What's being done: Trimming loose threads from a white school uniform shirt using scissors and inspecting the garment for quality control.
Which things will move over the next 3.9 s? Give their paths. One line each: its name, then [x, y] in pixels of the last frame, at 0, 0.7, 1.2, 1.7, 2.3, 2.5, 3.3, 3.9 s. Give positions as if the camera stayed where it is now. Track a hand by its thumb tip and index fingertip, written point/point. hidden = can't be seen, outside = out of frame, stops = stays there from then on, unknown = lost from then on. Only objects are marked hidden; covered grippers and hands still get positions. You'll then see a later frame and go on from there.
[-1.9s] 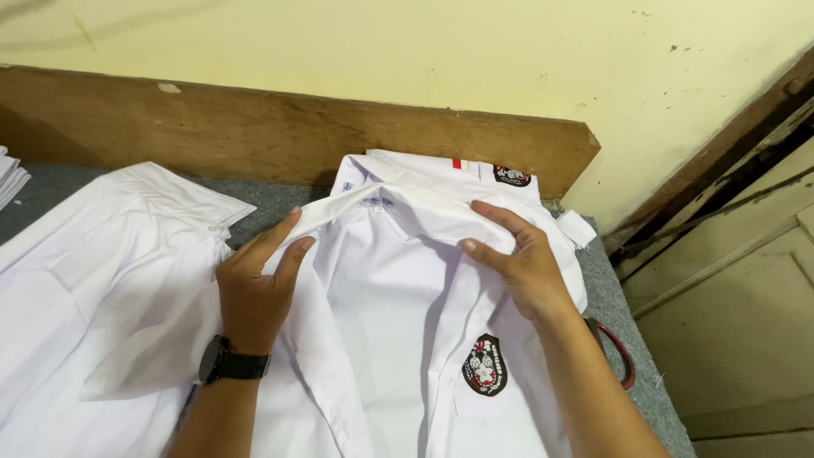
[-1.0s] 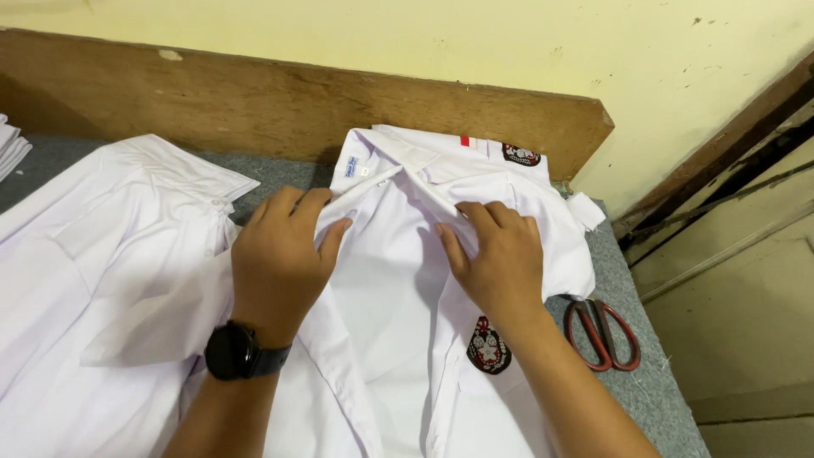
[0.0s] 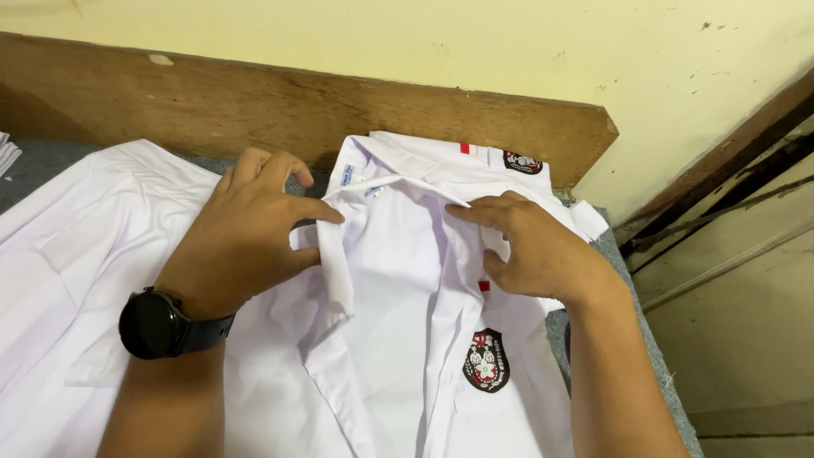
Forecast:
red-handled scissors: [605, 339] [605, 339] [605, 339] [605, 339] [605, 339] [605, 339] [605, 339] [580, 340]
left hand: [316, 249]/[339, 227] [396, 259]/[361, 248] [403, 228]/[388, 247] [381, 246]/[380, 257] [386, 239]/[390, 245] [388, 235]/[394, 237] [402, 255]/[395, 243] [395, 228]/[394, 243]
right hand: [496, 262]/[450, 209] [450, 282]/[435, 259] [406, 260]/[415, 252] [412, 260]/[421, 250] [384, 268]/[403, 264] [388, 259]/[395, 266] [416, 222]/[414, 247] [595, 345]/[600, 339]

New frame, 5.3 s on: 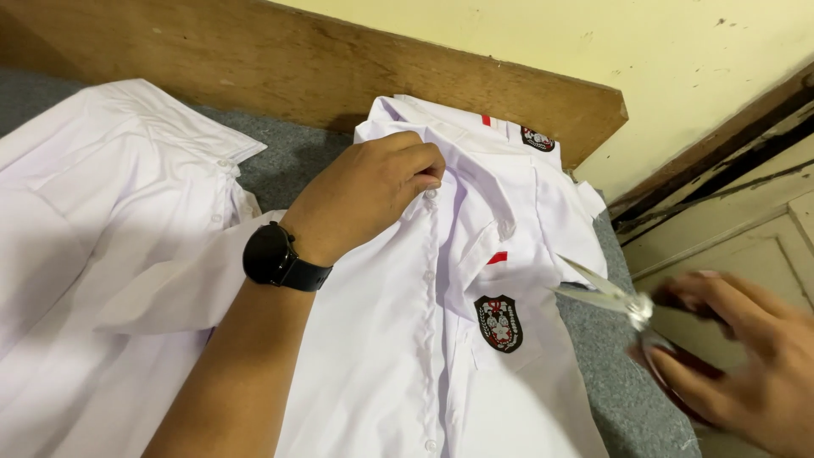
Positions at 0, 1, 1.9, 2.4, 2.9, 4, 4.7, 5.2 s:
white school uniform shirt with badge: [432, 312] [427, 306] [426, 307] [420, 306] [474, 320] [474, 320] [459, 336] [454, 302]
red-handled scissors: [640, 312] [475, 198] [465, 204] [584, 265] [600, 361] stops
left hand: [431, 176]/[426, 188] [434, 178]/[418, 190] [411, 175]/[410, 185] [439, 171]/[429, 178] [519, 253]/[513, 264] [308, 145]/[350, 126] [381, 225]/[378, 227] [424, 239]/[411, 257]
right hand: [639, 352]/[661, 298] [484, 223]/[480, 173] [474, 225]/[463, 175] [576, 295]/[594, 265] [610, 394]/[626, 365] [687, 360]/[729, 329] [509, 216]/[505, 223] [443, 257]/[444, 266]

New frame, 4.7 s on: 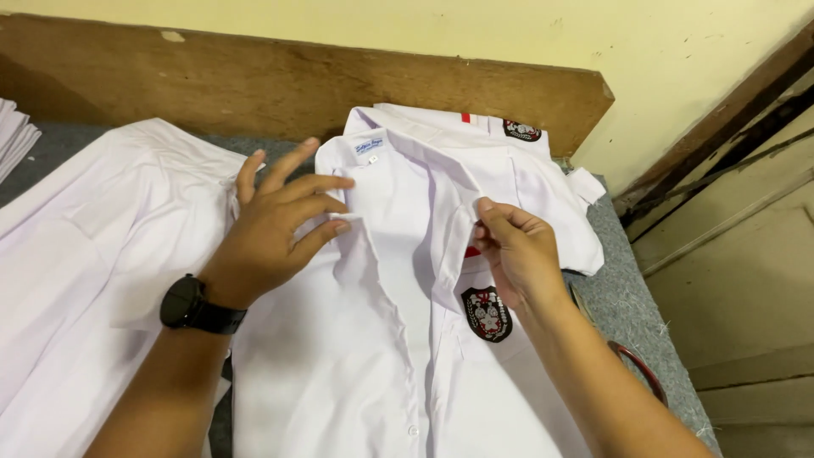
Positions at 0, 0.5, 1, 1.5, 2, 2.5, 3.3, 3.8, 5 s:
white school uniform shirt with badge: [404, 316] [405, 286] stops
left hand: [344, 222]/[346, 225] [388, 232]/[383, 251] [397, 243]/[392, 263] [407, 245]/[396, 271] [408, 242]/[400, 272] [389, 253]/[395, 251] [403, 249]/[404, 253] [401, 251]/[401, 261] [406, 246]/[405, 252]
right hand: [482, 205]/[478, 212] [418, 250]/[420, 259] [418, 260]/[417, 269] [424, 255]/[423, 264] [424, 254]/[417, 272] [424, 251]/[427, 261] [415, 260]/[420, 264] [413, 261]/[410, 253] [419, 254]/[417, 251]

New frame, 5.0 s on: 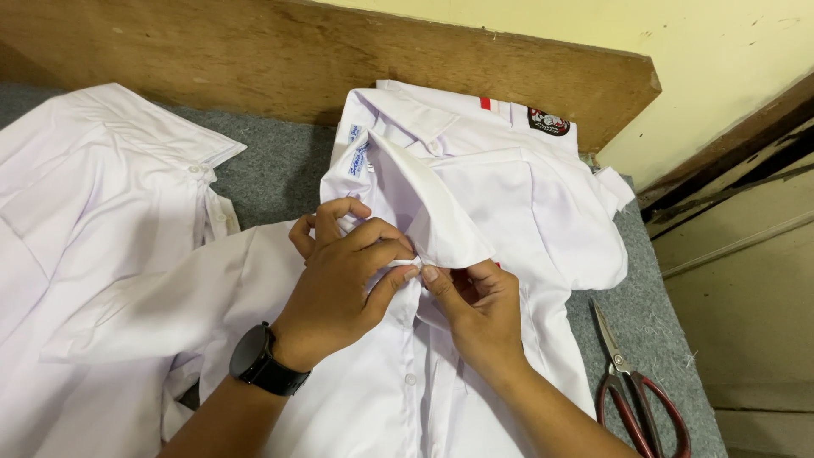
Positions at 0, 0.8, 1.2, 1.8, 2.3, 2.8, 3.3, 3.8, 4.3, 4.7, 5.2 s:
white school uniform shirt with badge: [412, 338] [411, 340] [411, 342] [411, 353] [418, 352] stops
left hand: [410, 266]/[409, 270] [414, 261]/[410, 265] [409, 264]/[413, 286] [388, 290]/[461, 280] [396, 276]/[404, 266] [409, 268]/[406, 267] [414, 257]/[412, 267] [411, 272]/[416, 262] [414, 267]/[408, 256] [415, 268]/[411, 262] [416, 261]/[409, 280]
right hand: [425, 274]/[422, 268] [418, 278]/[427, 271] [421, 277]/[436, 280] [424, 286]/[423, 285] [437, 267]/[424, 263] [437, 269]/[428, 255] [436, 266]/[430, 252] [435, 268]/[431, 254] [431, 268]/[423, 257] [434, 269]/[424, 260] [422, 264]/[417, 258]

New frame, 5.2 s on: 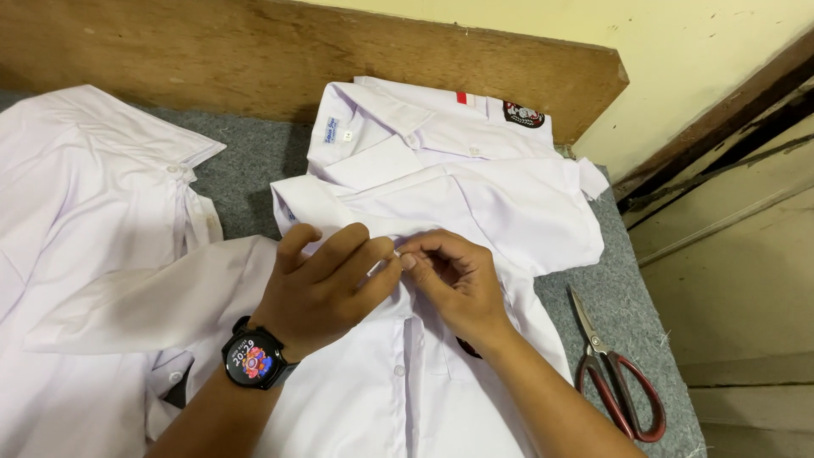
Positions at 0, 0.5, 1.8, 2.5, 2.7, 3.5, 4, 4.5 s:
left hand: [396, 253]/[389, 272] [392, 256]/[390, 269] [393, 251]/[379, 265] [397, 263]/[375, 283] [394, 265]/[376, 284] [342, 238]/[316, 250] [376, 229]/[347, 248] [412, 276]/[398, 305]
right hand: [402, 256]/[397, 251] [396, 261]/[390, 260] [400, 257]/[388, 241] [392, 245]/[390, 265] [394, 244]/[391, 263] [400, 247]/[394, 265] [371, 283]/[372, 288] [440, 275]/[452, 212]

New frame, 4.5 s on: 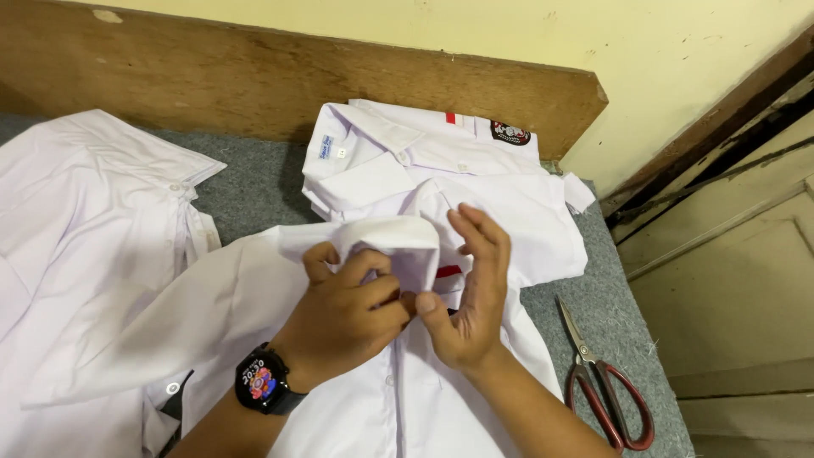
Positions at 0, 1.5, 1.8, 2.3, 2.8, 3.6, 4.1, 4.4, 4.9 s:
white school uniform shirt with badge: [392, 363] [387, 376] [376, 377] [372, 379] [372, 387] [379, 378] stops
left hand: [402, 285]/[389, 314] [374, 248]/[359, 257] [358, 232]/[355, 238] [359, 249]/[320, 246] [335, 242]/[351, 266] [349, 243]/[343, 257] [376, 281]/[383, 250] [356, 254]/[369, 234] [359, 258]/[355, 246]
right hand: [427, 283]/[438, 224] [417, 273]/[416, 248] [427, 238]/[426, 239] [453, 252]/[436, 217] [425, 245]/[405, 229] [403, 244]/[428, 250] [387, 261]/[391, 241] [385, 252]/[385, 250] [372, 264]/[378, 260]

